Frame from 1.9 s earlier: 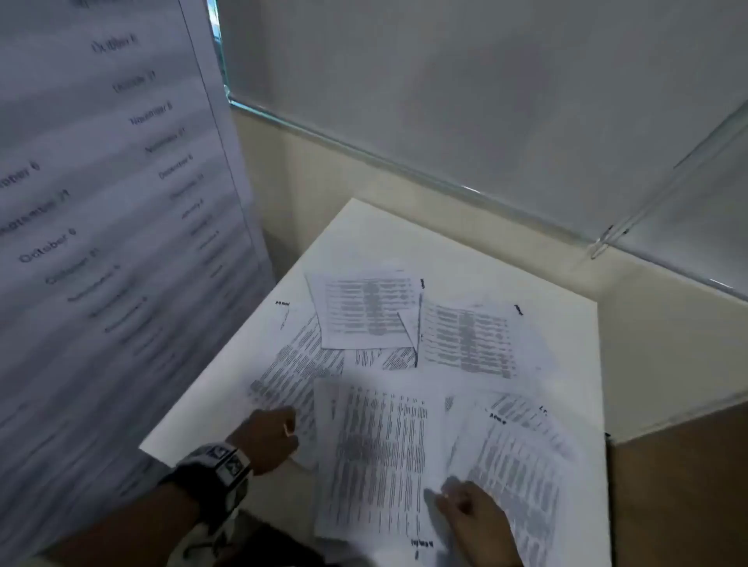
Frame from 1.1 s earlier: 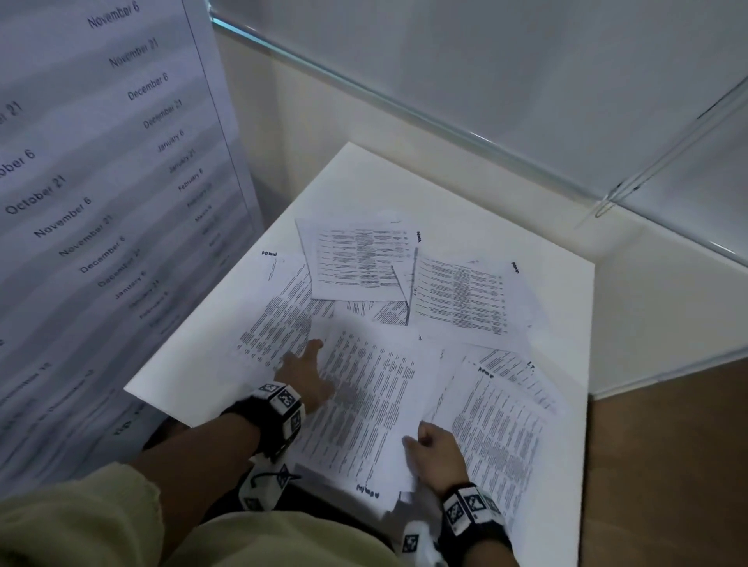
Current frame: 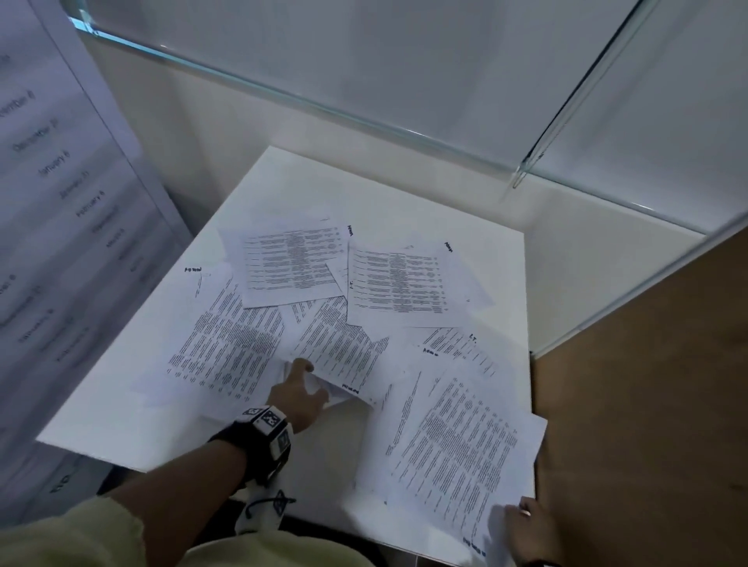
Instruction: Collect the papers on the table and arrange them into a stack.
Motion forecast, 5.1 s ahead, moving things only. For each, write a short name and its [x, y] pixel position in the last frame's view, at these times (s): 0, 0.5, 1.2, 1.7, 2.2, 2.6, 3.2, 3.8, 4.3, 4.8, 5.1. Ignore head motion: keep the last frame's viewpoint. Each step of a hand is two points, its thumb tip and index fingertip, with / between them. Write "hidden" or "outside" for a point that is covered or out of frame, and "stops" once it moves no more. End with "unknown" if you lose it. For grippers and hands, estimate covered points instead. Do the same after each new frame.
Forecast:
printed paper sheet: [438, 428] [469, 435] [469, 435] hidden hidden hidden hidden hidden hidden hidden hidden
printed paper sheets: [340, 347] [329, 349] [291, 400] [349, 407] [432, 418] [432, 418] hidden hidden hidden hidden hidden
printed paper sheets: [226, 345] [226, 345] [226, 345] [205, 355] [180, 367] [153, 380] [349, 394] [461, 436] [455, 430] [455, 430] hidden
printed paper sheet: [399, 284] [399, 284] [399, 284] [399, 284] [399, 284] [399, 284] [399, 284] [399, 284] [397, 279] [409, 271] [423, 341]
left hand: [323, 393]/[314, 373] [316, 373]/[312, 385] [218, 396]/[210, 363] unknown

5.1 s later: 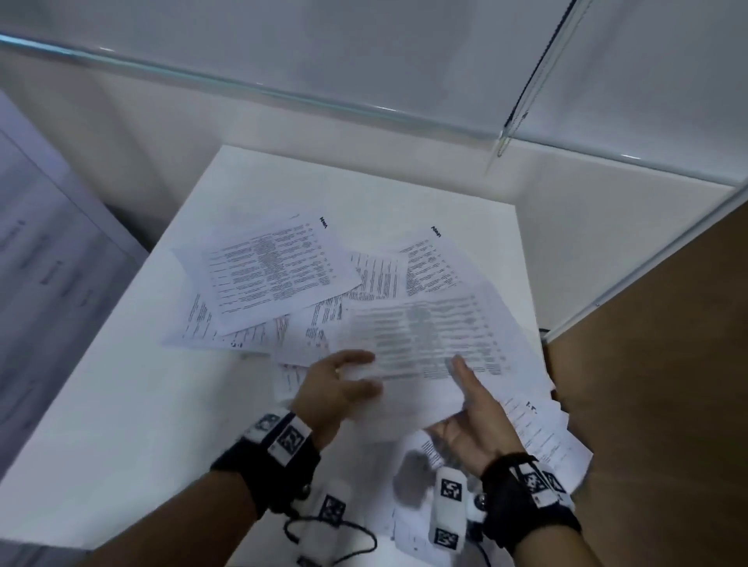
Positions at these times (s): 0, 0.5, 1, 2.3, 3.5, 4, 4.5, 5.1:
printed paper sheet: [421, 345] [435, 380] [452, 421] hidden hidden hidden hidden hidden
printed paper sheets: [271, 267] [271, 267] [265, 267] [460, 442] [466, 437] hidden hidden hidden
printed paper sheets: [368, 284] [368, 284] [368, 284] [354, 308] [255, 325] [446, 418] [484, 442] [484, 442]
printed paper sheet: [210, 325] [210, 325] [210, 325] [210, 325] [210, 325] [210, 325] [230, 291] [238, 332]
left hand: [383, 394]/[375, 362] [238, 317]/[215, 310] [224, 293]/[190, 268] [311, 361]/[273, 343] [163, 387]/[179, 373] [245, 364]/[246, 356] [214, 336]/[183, 318] [185, 365]/[183, 364]

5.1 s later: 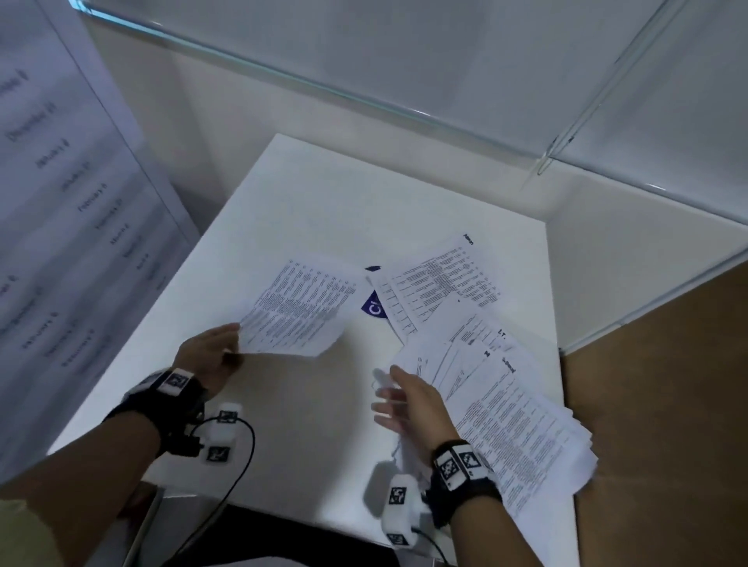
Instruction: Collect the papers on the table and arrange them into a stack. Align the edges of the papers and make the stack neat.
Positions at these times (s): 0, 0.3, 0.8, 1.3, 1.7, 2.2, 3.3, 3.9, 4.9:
printed paper sheet: [302, 306] [341, 377] [476, 439] [484, 435] [484, 435] [484, 435] hidden hidden hidden
printed paper sheets: [435, 281] [435, 281] [435, 281] [449, 280] [446, 280] [411, 323] hidden hidden hidden
stack of printed papers: hidden hidden hidden hidden hidden hidden [382, 397] [378, 400] [382, 307]
left hand: [243, 331]/[241, 330] [263, 401]/[269, 382] [354, 381]/[342, 373] [397, 302]/[382, 287] [403, 296]/[380, 271] [366, 381]/[360, 359] [344, 364]/[315, 342] [349, 378]/[348, 336] [322, 275]/[328, 238]
right hand: [388, 372]/[382, 381] [372, 363]/[370, 370] [511, 437]/[523, 424] [500, 423]/[516, 406] [486, 424]/[500, 409] [504, 464]/[541, 455] [441, 399]/[468, 393] [407, 400]/[434, 399] [414, 342]/[426, 369]

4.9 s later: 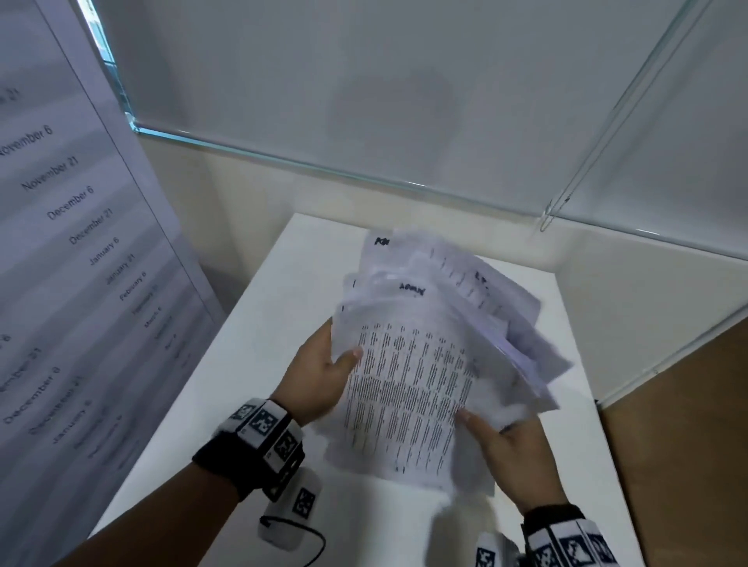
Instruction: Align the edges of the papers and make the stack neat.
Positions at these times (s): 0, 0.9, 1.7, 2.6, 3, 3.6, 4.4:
stack of printed papers: [421, 374] [456, 348] [437, 384] [424, 436] [393, 485] [417, 418] [427, 419]
left hand: [360, 347]/[362, 310] [387, 326]/[368, 283] [391, 361]/[390, 324] [362, 420]/[360, 380] [336, 458]/[323, 442] [345, 414]/[351, 404] [331, 381]/[341, 384]
right hand: [458, 408]/[472, 437] [520, 371]/[525, 354] [488, 388]/[496, 376] [479, 456]/[506, 418] [464, 484]/[454, 468] [490, 443]/[490, 424] [525, 395]/[518, 407]

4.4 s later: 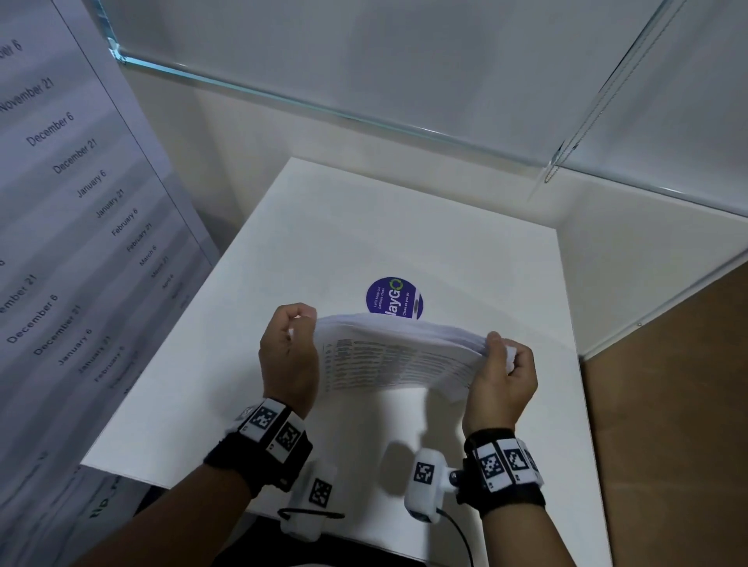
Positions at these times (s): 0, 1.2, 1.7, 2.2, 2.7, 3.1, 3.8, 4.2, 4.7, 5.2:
stack of printed papers: [400, 353] [398, 346] [401, 353] [403, 360] [408, 354] [408, 301] [435, 327] [412, 333] [405, 330] [401, 342]
left hand: [308, 313]/[318, 317] [314, 313]/[319, 326] [318, 328]/[325, 338] [321, 316]/[323, 343] [359, 326]/[328, 304] [364, 332]/[332, 315] [361, 324]/[365, 313] [351, 319]/[347, 311] [349, 319]/[341, 304] [352, 314]/[347, 298]
right hand: [497, 335]/[490, 347] [473, 327]/[477, 326] [467, 332]/[469, 325] [500, 346]/[486, 375] [471, 352]/[476, 344] [483, 342]/[482, 322] [471, 327]/[461, 337] [457, 339]/[457, 326] [455, 336]/[457, 331] [450, 344]/[454, 333]

